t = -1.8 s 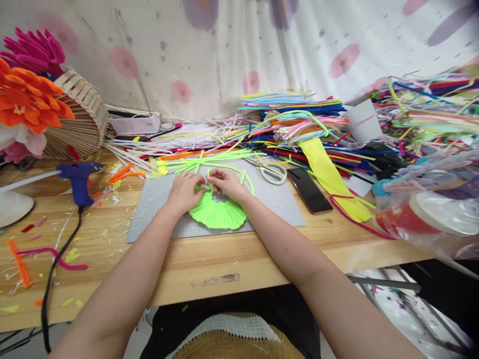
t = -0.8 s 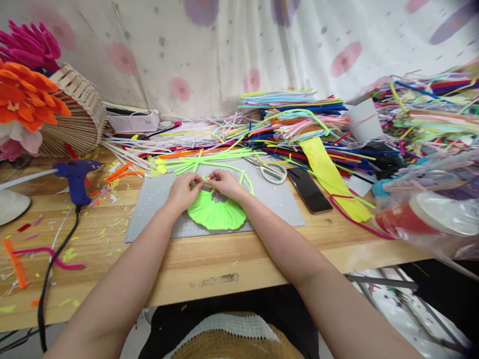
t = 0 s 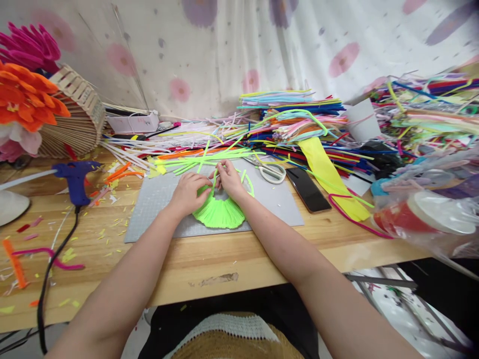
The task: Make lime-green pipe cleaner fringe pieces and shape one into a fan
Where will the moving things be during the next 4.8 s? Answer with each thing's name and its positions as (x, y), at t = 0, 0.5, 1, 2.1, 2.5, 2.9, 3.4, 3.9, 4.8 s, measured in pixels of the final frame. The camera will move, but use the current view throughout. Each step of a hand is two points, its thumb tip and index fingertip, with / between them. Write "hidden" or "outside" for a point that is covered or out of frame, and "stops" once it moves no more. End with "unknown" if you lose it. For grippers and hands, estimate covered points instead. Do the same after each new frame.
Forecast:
lime-green pipe cleaner fan: (219, 211) (221, 212) (220, 209) (205, 195) (208, 196) (211, 155) (206, 151) (209, 160) (213, 160)
left hand: (210, 190)/(213, 186) (213, 194)/(211, 196) (210, 189)/(212, 189) (198, 156)/(197, 165) (211, 158)/(208, 164) (219, 165)/(222, 176) (202, 167)/(207, 164) (210, 171)/(213, 174) (217, 169)/(218, 172)
right hand: (216, 163)/(217, 168) (223, 156)/(223, 160) (227, 181)/(227, 183) (210, 175)/(213, 180) (200, 167)/(205, 172) (218, 154)/(218, 155) (220, 168)/(219, 170) (212, 180)/(210, 188) (214, 170)/(213, 175)

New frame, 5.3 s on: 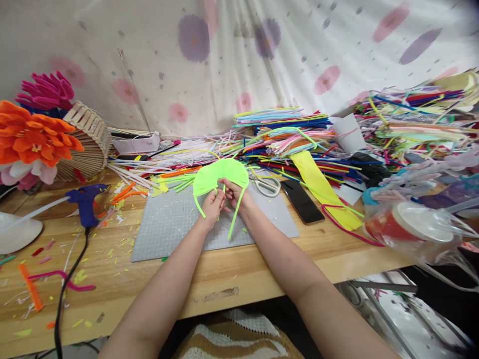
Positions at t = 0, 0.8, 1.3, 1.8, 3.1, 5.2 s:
lime-green pipe cleaner fan: (221, 176) (223, 177) (218, 177) (215, 184) (219, 181) (198, 178)
left hand: (226, 190)/(224, 198) (203, 182)/(213, 189) (217, 186)/(217, 183) (215, 186)/(216, 189) (218, 193)/(221, 194) (205, 183)/(210, 184)
right hand: (223, 178)/(221, 181) (219, 185)/(218, 188) (213, 192)/(213, 191) (208, 203)/(210, 203) (213, 202)/(217, 204) (229, 178)/(221, 181)

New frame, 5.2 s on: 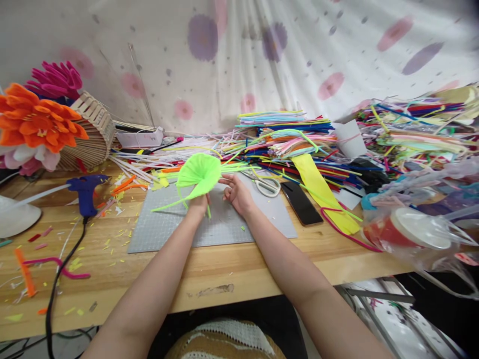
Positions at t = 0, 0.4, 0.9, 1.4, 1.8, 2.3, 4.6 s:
lime-green pipe cleaner fan: (200, 174) (213, 175) (210, 176) (213, 178) (211, 179) (202, 179) (201, 180)
left hand: (206, 179)/(211, 180) (218, 184)/(218, 187) (216, 183)/(217, 190) (219, 187)/(222, 188) (219, 186)/(218, 191) (216, 189)/(212, 188) (196, 184)/(196, 188)
right hand: (230, 175)/(222, 178) (211, 192)/(214, 199) (211, 195)/(212, 202) (221, 195)/(222, 200) (222, 198)/(222, 203) (216, 200)/(221, 203) (202, 198)/(199, 205)

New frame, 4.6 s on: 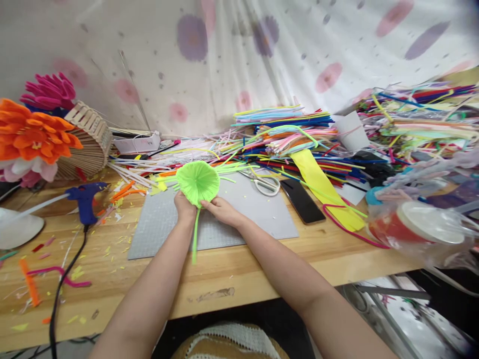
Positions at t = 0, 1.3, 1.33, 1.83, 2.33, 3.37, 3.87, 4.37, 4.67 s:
lime-green pipe cleaner fan: (198, 183) (202, 176) (202, 177) (204, 171) (203, 173) (200, 188) (214, 191) (212, 191) (196, 174)
left hand: (193, 188)/(193, 192) (196, 190)/(196, 195) (198, 191)/(197, 195) (199, 185)/(200, 187) (199, 187)/(198, 189) (194, 185)/(193, 185) (209, 190)/(200, 200) (202, 184)/(196, 194) (202, 182)/(196, 188)
right hand: (199, 201)/(197, 209) (215, 193)/(214, 198) (217, 191)/(216, 197) (221, 184)/(218, 193) (220, 184)/(218, 192) (239, 170)/(229, 182) (223, 179)/(219, 180) (225, 181)/(222, 184) (232, 178)/(230, 179)

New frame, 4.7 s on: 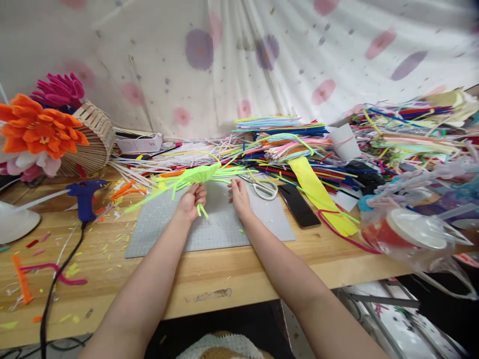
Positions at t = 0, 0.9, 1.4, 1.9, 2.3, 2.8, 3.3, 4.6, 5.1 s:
lime-green pipe cleaner fan: (198, 176) (219, 183) (184, 174) (196, 173) (204, 176) (227, 191) (210, 215) (207, 225) (210, 226)
left hand: (204, 183)/(197, 189) (214, 195)/(208, 195) (192, 183)/(192, 184) (203, 185)/(197, 191) (209, 187)/(209, 190) (213, 221)/(219, 198) (197, 190)/(199, 187) (203, 194)/(199, 196) (205, 194)/(206, 198)
right hand: (232, 180)/(230, 182) (232, 176)/(224, 180) (230, 174)/(217, 180) (220, 182)/(214, 186) (223, 185)/(219, 186) (227, 178)/(226, 179) (199, 193)/(206, 192) (202, 197)/(205, 198) (209, 188)/(211, 191)

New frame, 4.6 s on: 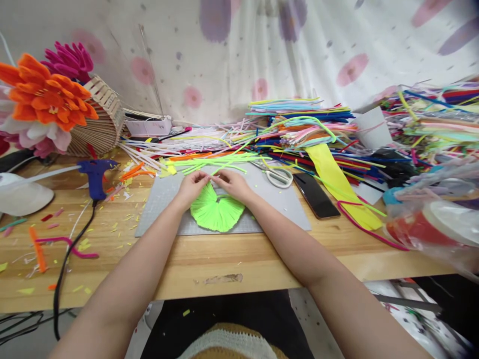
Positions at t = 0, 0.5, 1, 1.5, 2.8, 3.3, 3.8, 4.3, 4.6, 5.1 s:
right hand: (212, 180)/(215, 182) (219, 172)/(221, 174) (219, 171)/(223, 174) (218, 172)/(223, 174) (212, 186)/(217, 178) stops

